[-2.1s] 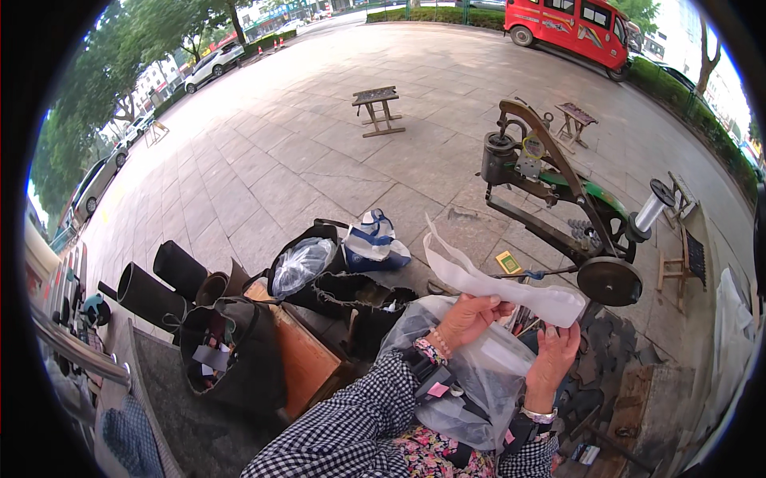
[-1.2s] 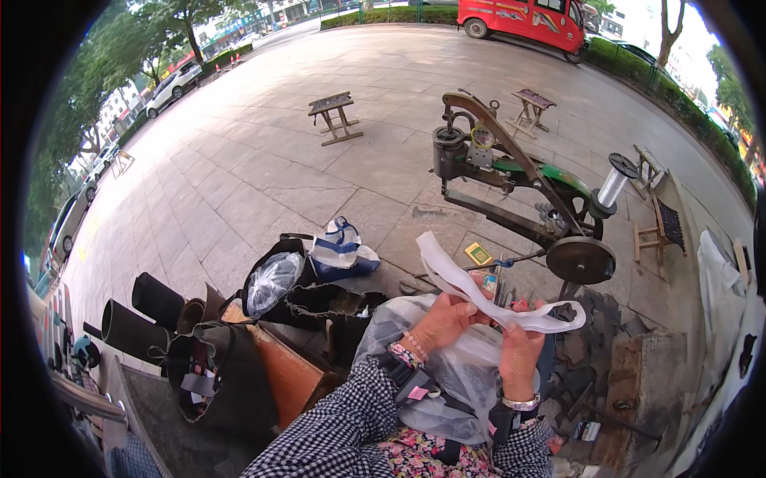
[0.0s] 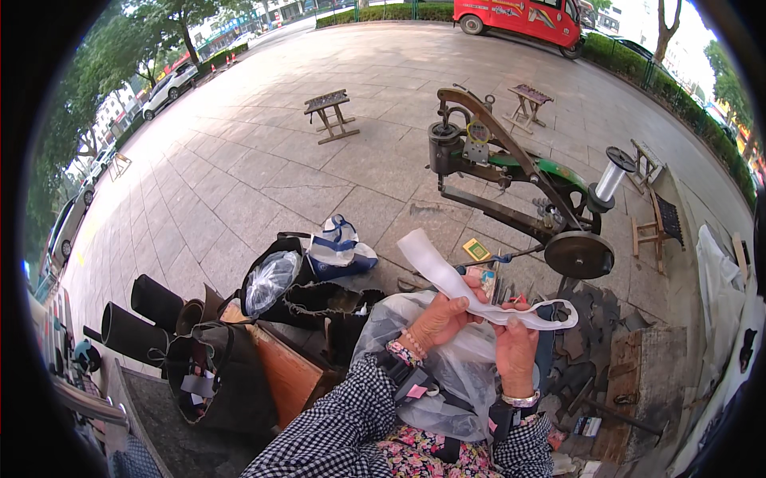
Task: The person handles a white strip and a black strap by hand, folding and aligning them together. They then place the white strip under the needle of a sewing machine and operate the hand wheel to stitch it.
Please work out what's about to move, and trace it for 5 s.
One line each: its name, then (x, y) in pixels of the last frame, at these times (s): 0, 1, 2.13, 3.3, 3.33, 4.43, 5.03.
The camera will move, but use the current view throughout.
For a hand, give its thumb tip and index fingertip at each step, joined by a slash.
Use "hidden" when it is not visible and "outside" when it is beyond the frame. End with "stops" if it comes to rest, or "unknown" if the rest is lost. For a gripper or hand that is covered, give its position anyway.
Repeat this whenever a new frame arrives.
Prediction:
white fabric strip: (479, 306) (470, 295) (476, 299) (484, 316) (486, 318) (509, 312) (522, 318)
left hand: (464, 299)/(476, 281) (477, 306)/(483, 283) (480, 305)/(480, 281) (473, 310)/(468, 274) (475, 312)/(474, 275) (497, 334)/(505, 299) (496, 323)/(505, 305)
right hand: (510, 321)/(521, 305) (524, 315)/(529, 297) (511, 324)/(530, 292) (514, 318)/(528, 296) (511, 317)/(525, 296) (475, 332)/(517, 294) (516, 319)/(529, 297)

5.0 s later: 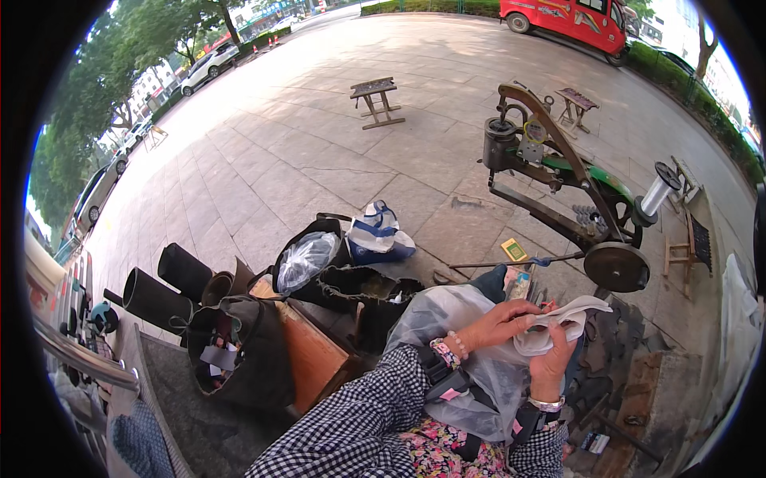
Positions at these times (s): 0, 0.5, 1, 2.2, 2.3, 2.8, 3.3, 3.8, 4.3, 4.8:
white fabric strip: (558, 324) (558, 306) (557, 316) (558, 316) (559, 316) (558, 314) (554, 316) (556, 313) (537, 296) (535, 292)
left hand: (533, 326)/(543, 309) (531, 319)/(539, 294) (533, 337)/(547, 310) (534, 325)/(543, 302) (534, 324)/(543, 303) (533, 339)/(544, 314) (532, 319)/(540, 302) (534, 331)/(544, 309) (534, 326)/(540, 299) (531, 314)/(536, 291)
right hand: (552, 324)/(566, 304) (556, 323)/(570, 304) (549, 326)/(564, 301) (554, 324)/(566, 304) (554, 325)/(567, 304) (541, 327)/(564, 301) (550, 327)/(565, 301) (549, 326)/(563, 301) (549, 321)/(562, 303) (528, 328)/(546, 303)

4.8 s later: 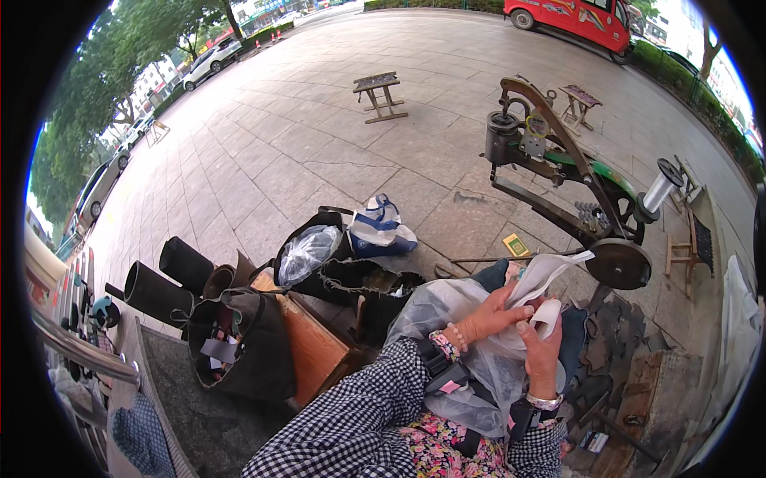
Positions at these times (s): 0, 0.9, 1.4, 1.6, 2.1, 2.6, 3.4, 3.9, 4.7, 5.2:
white fabric strip: (535, 287) (508, 303) (507, 301) (506, 300) (507, 286) (509, 282) (496, 272) (498, 270) (509, 275) (505, 277)
left hand: (531, 308)/(536, 286) (504, 274)/(515, 279) (496, 268)/(515, 277) (496, 269)/(514, 276) (515, 285)/(517, 267) (521, 289)/(522, 268) (493, 267)/(508, 271) (504, 276)/(507, 274) (516, 288)/(522, 273) (503, 276)/(517, 275)
right hand: (528, 323)/(546, 298) (562, 318)/(562, 299) (565, 318)/(566, 298) (568, 317)/(565, 300) (587, 320)/(575, 299) (588, 315)/(572, 297) (519, 336)/(529, 305) (493, 355)/(502, 317) (588, 320)/(568, 295) (582, 321)/(564, 295)

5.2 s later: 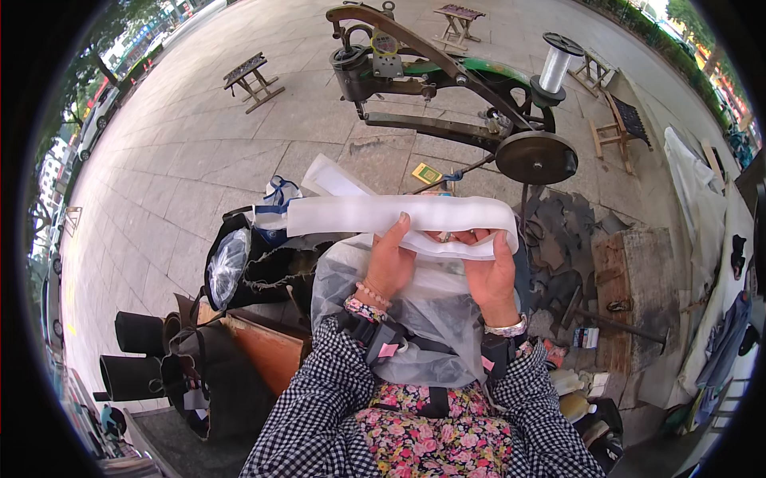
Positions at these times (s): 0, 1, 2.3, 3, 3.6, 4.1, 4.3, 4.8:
white fabric strip: (407, 214) (316, 192) (386, 236) (361, 229) (346, 209) (354, 193) (358, 194) (355, 201)
hand-cranked sewing machine: (461, 81) (461, 81) (482, 82) (478, 91) (485, 102) (483, 108) (481, 106) (488, 101)
translucent plastic bag: (413, 317) (402, 326) (433, 317) stops
left hand: (403, 214)/(420, 206) (379, 187)/(380, 180) (444, 229)/(441, 231) (416, 209)/(413, 197) (416, 178)/(404, 165) (409, 151)/(387, 124) (417, 157)/(394, 130) (412, 167)/(394, 139)
right hand: (512, 232)/(483, 209) (439, 345)/(417, 311) (401, 103)/(401, 109) (426, 135)/(426, 122) (575, 181)/(592, 161) (574, 182)/(588, 170) (575, 180)/(585, 166) (566, 171)/(590, 147)

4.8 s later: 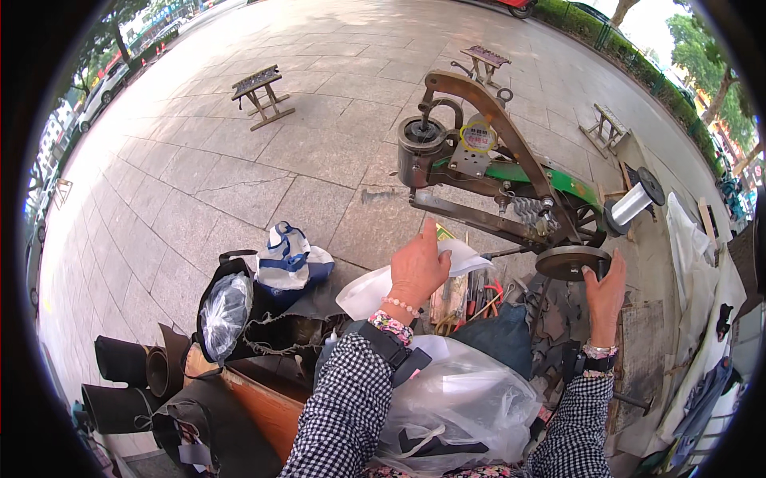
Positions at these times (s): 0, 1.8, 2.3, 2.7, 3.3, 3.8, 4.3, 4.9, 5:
white fabric strip: (381, 284) (329, 305) (295, 467) (299, 472) outside outside (315, 474) (325, 471) (324, 472)
hand-cranked sewing machine: (523, 182) (500, 265) stops
left hand: (446, 255)/(429, 221) (292, 320)/(270, 284) (303, 476)/(306, 470) outside outside outside outside outside outside
right hand: (591, 270)/(616, 249) outside outside outside outside outside outside outside outside

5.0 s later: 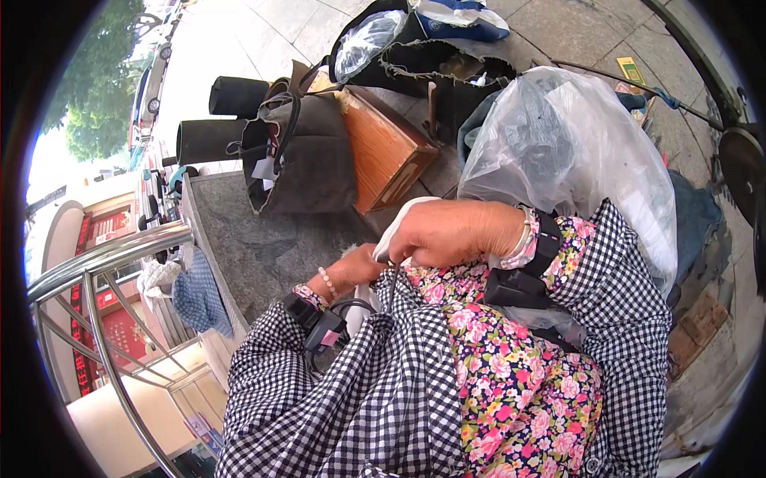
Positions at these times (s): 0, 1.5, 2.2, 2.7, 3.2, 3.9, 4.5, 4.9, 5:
white fabric strip: (393, 229) (329, 215) outside hidden outside outside outside outside outside
left hand: (394, 269)/(399, 260) (333, 265)/(349, 264) outside unknown
right hand: (417, 260)/(404, 259) (406, 269)/(373, 253) (384, 201)/(381, 160) (692, 87)/(689, 80) unknown

